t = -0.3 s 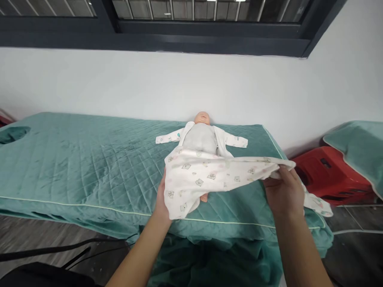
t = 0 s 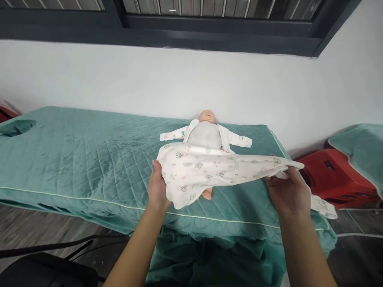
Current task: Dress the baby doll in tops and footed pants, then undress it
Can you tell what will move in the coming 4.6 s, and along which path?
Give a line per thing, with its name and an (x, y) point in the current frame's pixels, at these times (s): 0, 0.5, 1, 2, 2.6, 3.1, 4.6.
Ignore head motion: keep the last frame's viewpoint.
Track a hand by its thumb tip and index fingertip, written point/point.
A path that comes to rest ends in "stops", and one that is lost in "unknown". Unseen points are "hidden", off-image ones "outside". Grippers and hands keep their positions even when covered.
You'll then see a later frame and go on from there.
white baby pants with beige print: (209, 170) (203, 166) (179, 161) (204, 198) (176, 165) (98, 150) (61, 170)
white baby pants with teal print: (322, 206) (322, 206) (322, 206) (322, 206) (322, 206) (322, 206) (221, 200)
crumpled cream baby top: hidden hidden hidden (167, 165) (169, 152) hidden hidden
left hand: (157, 159)/(172, 154) (145, 135)/(148, 148) (133, 129)/(155, 132) (202, 183)/(198, 166) (176, 170)/(165, 153) (108, 154)/(88, 146) (213, 205)/(211, 180)
right hand: (291, 164)/(286, 159) (278, 162)/(272, 158) (233, 170)/(233, 159) (212, 194)/(202, 181) (216, 201)/(213, 188) (232, 205)/(229, 197) (222, 194)/(219, 187)

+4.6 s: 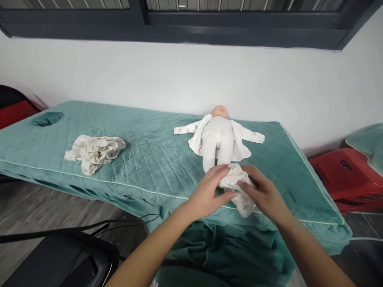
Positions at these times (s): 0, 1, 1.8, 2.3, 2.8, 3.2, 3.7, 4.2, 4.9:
white baby pants with teal print: (238, 186) (230, 163) (231, 172) (230, 160) (230, 172) (223, 167) (221, 175) (232, 173) (223, 179)
left hand: (231, 189)/(230, 166) (227, 140)/(214, 139) (219, 130)/(219, 130) (221, 148)/(222, 147) (222, 178)/(227, 159) (214, 145)/(218, 143) (218, 158)/(220, 149) (227, 168)/(232, 156) (235, 158)/(230, 153)
right hand: (240, 179)/(237, 174) (245, 131)/(235, 125) (235, 162)/(234, 167) (246, 133)/(232, 146) (232, 137)/(221, 139) (222, 161)/(218, 161) (227, 181)/(219, 173) (239, 141)/(226, 136) (232, 167)/(222, 165)

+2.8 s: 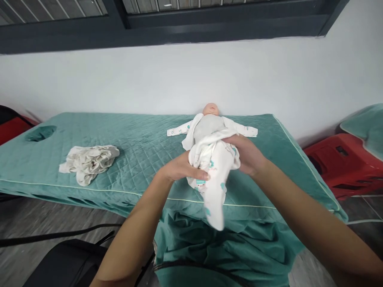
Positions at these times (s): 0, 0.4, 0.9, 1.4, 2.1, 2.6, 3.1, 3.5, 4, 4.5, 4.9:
white baby pants with teal print: (213, 171) (203, 167) (205, 174) (217, 170) (209, 176) (213, 181) (214, 194) (213, 192) (212, 177) (211, 173) (204, 175)
left hand: (209, 177)/(216, 157) (199, 145)/(206, 142) (205, 157)/(208, 148) (211, 167)/(220, 154) (220, 156)/(218, 151) (224, 166)/(225, 163) (222, 178)/(220, 175) (224, 180)/(222, 178) (221, 165)/(221, 156) (210, 156)/(210, 153) (201, 154)/(200, 153)
right hand: (216, 136)/(207, 138) (208, 160)/(206, 161) (213, 180)/(207, 173) (222, 139)/(212, 135) (218, 166)/(211, 163) (225, 161)/(221, 159) (219, 181)/(218, 179) (226, 180)/(226, 179) (231, 162)/(231, 161) (229, 158)/(228, 153) (204, 160)/(204, 156)

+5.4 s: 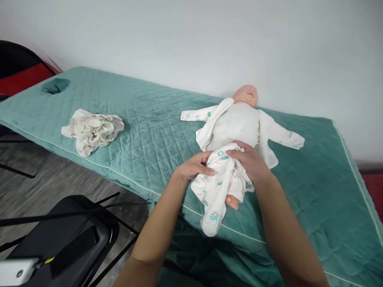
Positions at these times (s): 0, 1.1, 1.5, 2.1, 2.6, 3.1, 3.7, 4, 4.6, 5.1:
white baby pants with teal print: (220, 183) (217, 182) (220, 176) (219, 177) (223, 175) (222, 175) (220, 185) (224, 194) (220, 192) (222, 187)
left hand: (216, 174)/(223, 161) (211, 160)/(215, 158) (210, 162)/(217, 157) (213, 162)/(217, 154) (213, 164)/(219, 152) (214, 169)/(218, 159) (214, 184)/(213, 184) (217, 203)/(219, 198) (207, 198)/(205, 196) (208, 184)/(209, 179)
right hand: (226, 152)/(228, 152) (223, 162)/(220, 156) (222, 157)/(218, 150) (219, 160)/(215, 155) (224, 163)/(219, 152) (218, 160)/(223, 157) (220, 166)/(220, 164) (220, 172)/(219, 166) (217, 178)/(223, 175) (219, 174)/(220, 172)

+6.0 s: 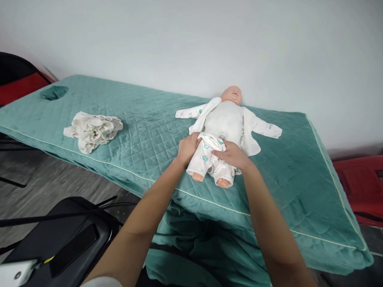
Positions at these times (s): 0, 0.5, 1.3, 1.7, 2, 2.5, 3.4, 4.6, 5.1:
white baby pants with teal print: (210, 159) (213, 160) (214, 162) (215, 160) (216, 158) (216, 154) (220, 151) (219, 155) (219, 152)
left hand: (201, 138)/(200, 136) (200, 138)/(202, 135) (203, 146)/(205, 146) (210, 146)/(211, 144) (213, 137)/(209, 138) (201, 130)/(198, 129) (206, 133)/(205, 132) (204, 137)/(201, 134) (204, 132)/(203, 132)
right hand: (212, 151)/(210, 146) (215, 143)/(214, 144) (210, 139)/(211, 140) (213, 138)/(214, 138) (222, 133)/(218, 134) (235, 141)/(229, 137) (242, 130)/(243, 127) (234, 139)/(240, 143) (240, 130)/(243, 134)

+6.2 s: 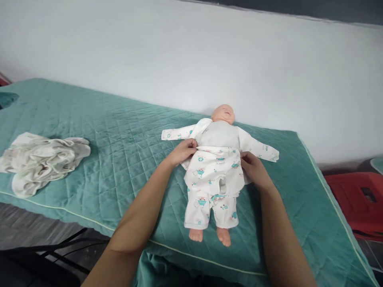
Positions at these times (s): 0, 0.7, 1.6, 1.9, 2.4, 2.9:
left hand: (197, 153)/(195, 149) (196, 158)/(201, 152) (194, 155)/(199, 152) (196, 156)/(201, 153) (199, 154)/(200, 155) (195, 142)/(197, 145)
right hand: (236, 157)/(238, 159) (229, 166)/(230, 159) (230, 160)/(229, 154) (233, 159)/(232, 156) (238, 155)/(233, 155) (236, 157)/(235, 155)

